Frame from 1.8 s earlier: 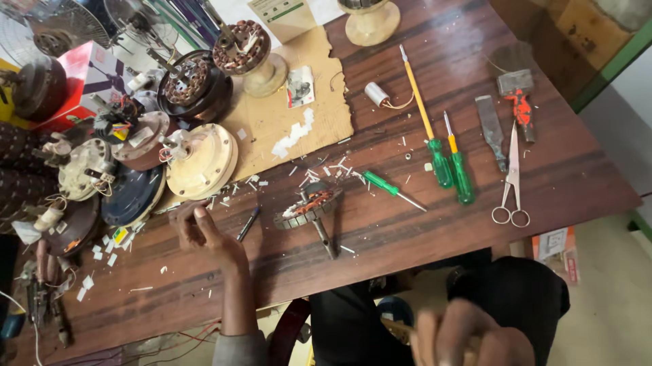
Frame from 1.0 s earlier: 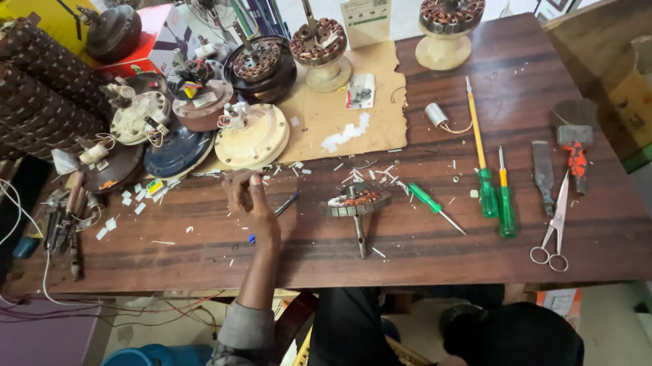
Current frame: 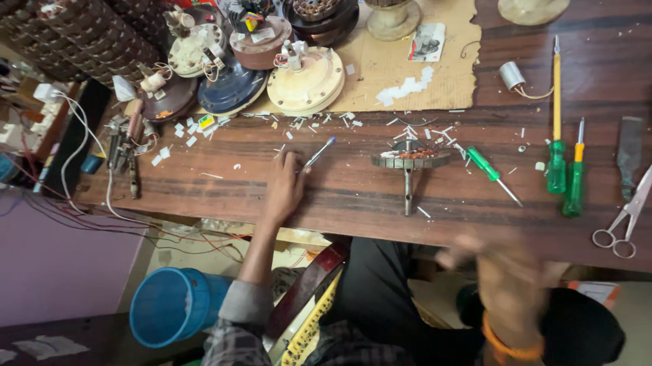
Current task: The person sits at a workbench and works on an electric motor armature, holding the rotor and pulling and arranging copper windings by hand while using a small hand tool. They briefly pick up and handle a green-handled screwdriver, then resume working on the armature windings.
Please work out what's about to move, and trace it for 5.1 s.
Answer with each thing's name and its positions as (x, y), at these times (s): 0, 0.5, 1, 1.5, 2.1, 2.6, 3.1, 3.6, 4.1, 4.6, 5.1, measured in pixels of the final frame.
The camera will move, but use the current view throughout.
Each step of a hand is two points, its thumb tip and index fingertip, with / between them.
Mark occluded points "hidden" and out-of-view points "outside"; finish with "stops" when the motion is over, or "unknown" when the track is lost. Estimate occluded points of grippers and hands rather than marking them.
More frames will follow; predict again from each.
ballpoint pen with blue end: (314, 159) (412, 269) (564, 290) (495, 189) (472, 186) (471, 188) (469, 182) (472, 181) (471, 181) (498, 203) (470, 181)
left hand: (312, 168)/(305, 161) (388, 274)/(374, 260) (321, 195)/(320, 195) (412, 180)/(416, 155) (414, 182)/(414, 158) (415, 182)/(413, 160) (416, 182)/(415, 160) (416, 180)/(416, 159) (415, 178)/(416, 156) (389, 175)/(398, 160) (412, 177)/(413, 157)
right hand: (493, 267)/(456, 229) (381, 258)/(375, 228) (519, 271)/(512, 254) (447, 181)/(449, 170) (428, 178)/(429, 167) (428, 181)/(428, 170) (429, 180)/(428, 167) (434, 178)/(433, 163) (437, 182)/(433, 169) (466, 193)/(467, 181) (439, 176)/(438, 167)

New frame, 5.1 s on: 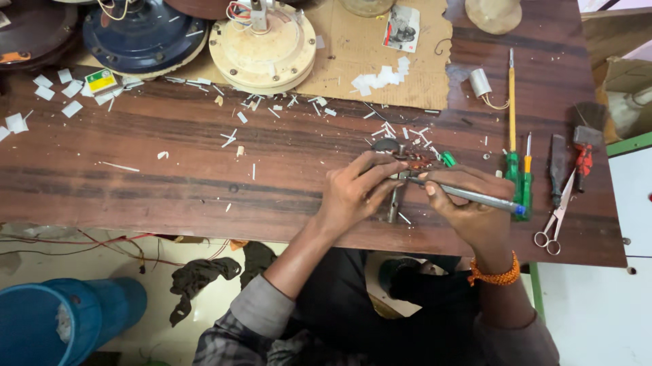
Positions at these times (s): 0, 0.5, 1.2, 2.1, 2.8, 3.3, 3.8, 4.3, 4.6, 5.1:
ballpoint pen with blue end: (467, 194) (495, 219) (420, 203) (390, 218) (269, 126) (288, 140) stops
blue pen cap: (352, 180) (355, 185) (360, 201) hidden hidden (262, 155) stops
small green-handled screwdriver with bare steel shaft: (451, 164) (451, 164) (451, 164) (451, 164) (451, 164) (451, 164) (451, 164) (456, 180) (510, 206) (447, 208)
left hand: (398, 181)/(405, 162) (380, 200)/(389, 150) (345, 197)/(375, 204) (358, 193)/(369, 194) (256, 144)/(256, 131) (335, 184)/(340, 152) (389, 186)/(401, 158) (378, 193)/(391, 150) (392, 193)/(396, 147) (396, 188)/(397, 165)
right hand: (427, 183)/(428, 174) (446, 205)/(447, 194) (388, 209)/(391, 197) (382, 218)/(391, 210) (437, 222)/(437, 220) (386, 196)/(397, 186) (397, 204)/(395, 204) (446, 180)/(461, 159) (485, 204)/(501, 192) (443, 212)/(464, 204)

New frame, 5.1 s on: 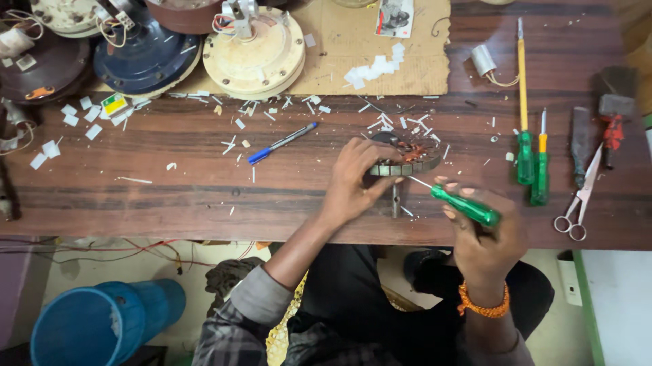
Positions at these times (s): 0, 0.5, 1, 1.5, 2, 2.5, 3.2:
small green-handled screwdriver with bare steel shaft: (448, 197) (434, 193) (426, 198) (379, 203) outside (453, 254) (558, 291)
left hand: (396, 179)/(394, 156) (395, 177)/(398, 144) (396, 174)/(400, 147) (390, 177)/(399, 147) (306, 167)/(314, 130) (305, 156)/(284, 116) (313, 120)/(289, 90)
right hand: (444, 202)/(465, 192) (427, 195)/(439, 182) (416, 191)/(423, 183) (382, 200)/(389, 189) outside (474, 237)/(453, 242) (584, 293)/(547, 278)

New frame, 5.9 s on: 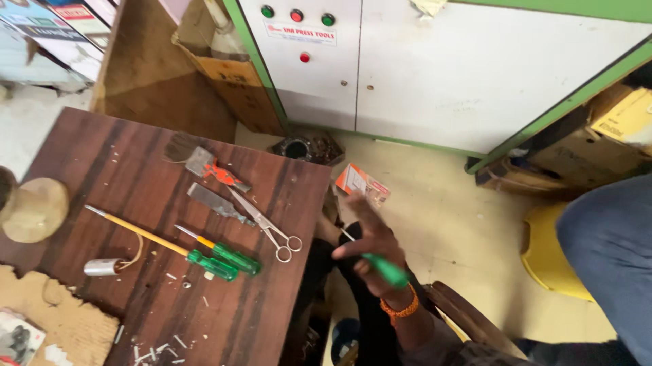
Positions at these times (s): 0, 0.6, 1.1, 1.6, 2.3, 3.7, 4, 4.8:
small green-handled screwdriver with bare steel shaft: (371, 258) (381, 221) (340, 257) (301, 306) outside hidden hidden (305, 251)
right hand: (362, 269)/(342, 259) (385, 229)/(364, 191) (344, 259)/(343, 244) (294, 312)/(294, 293) outside (286, 197)/(280, 184) (302, 191)/(297, 180) (315, 250)/(305, 240)

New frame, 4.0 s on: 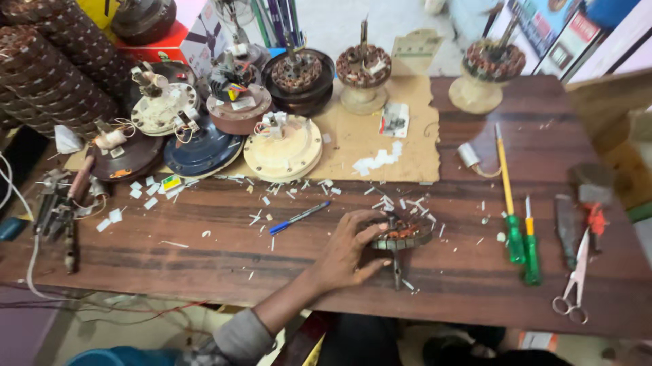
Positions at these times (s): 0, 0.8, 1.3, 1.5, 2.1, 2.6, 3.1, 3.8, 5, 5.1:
motor armature with copper windings and shaft: (397, 234) (401, 249) (399, 245) (397, 244) (400, 248) (401, 247) (402, 250) (397, 245) stops
small green-handled screwdriver with bare steel shaft: hidden (570, 331) (443, 276) (433, 275) (432, 274) (437, 267) (448, 270) (402, 260) (465, 252) (464, 253)
left hand: (386, 262)/(387, 228) (383, 289)/(385, 247) (387, 284)/(388, 235) (389, 288)/(386, 233) (388, 281)/(390, 228) (392, 280)/(404, 245) (393, 281)/(395, 233) (389, 269)/(394, 243) (374, 275)/(381, 248) (376, 271)/(382, 247)
right hand: (634, 323)/(640, 312) (605, 359)/(595, 341) (448, 293)/(476, 288) (431, 284)/(453, 281) (428, 279)/(443, 270) (425, 273)/(438, 259) (441, 275)/(456, 267) (402, 276)/(402, 246) (467, 257)/(477, 254) (464, 260)/(476, 254)

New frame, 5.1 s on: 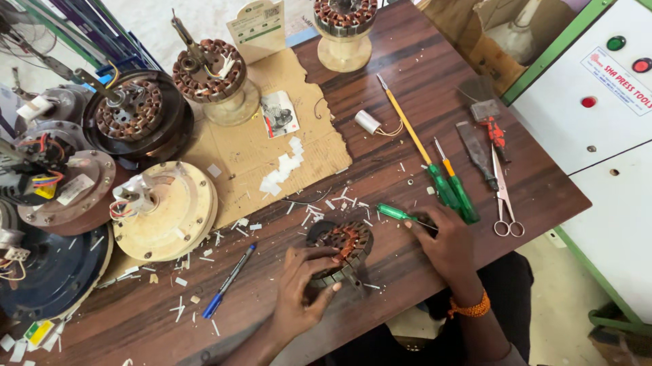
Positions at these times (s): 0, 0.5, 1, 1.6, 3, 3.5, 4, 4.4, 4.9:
left hand: (339, 285)/(333, 262) (340, 282)/(334, 259) (334, 290)/(338, 257) (338, 295)/(334, 263) (331, 279)/(330, 245) (321, 292)/(325, 251) (322, 296)/(332, 252) (344, 276)/(328, 248) (333, 268)/(326, 235)

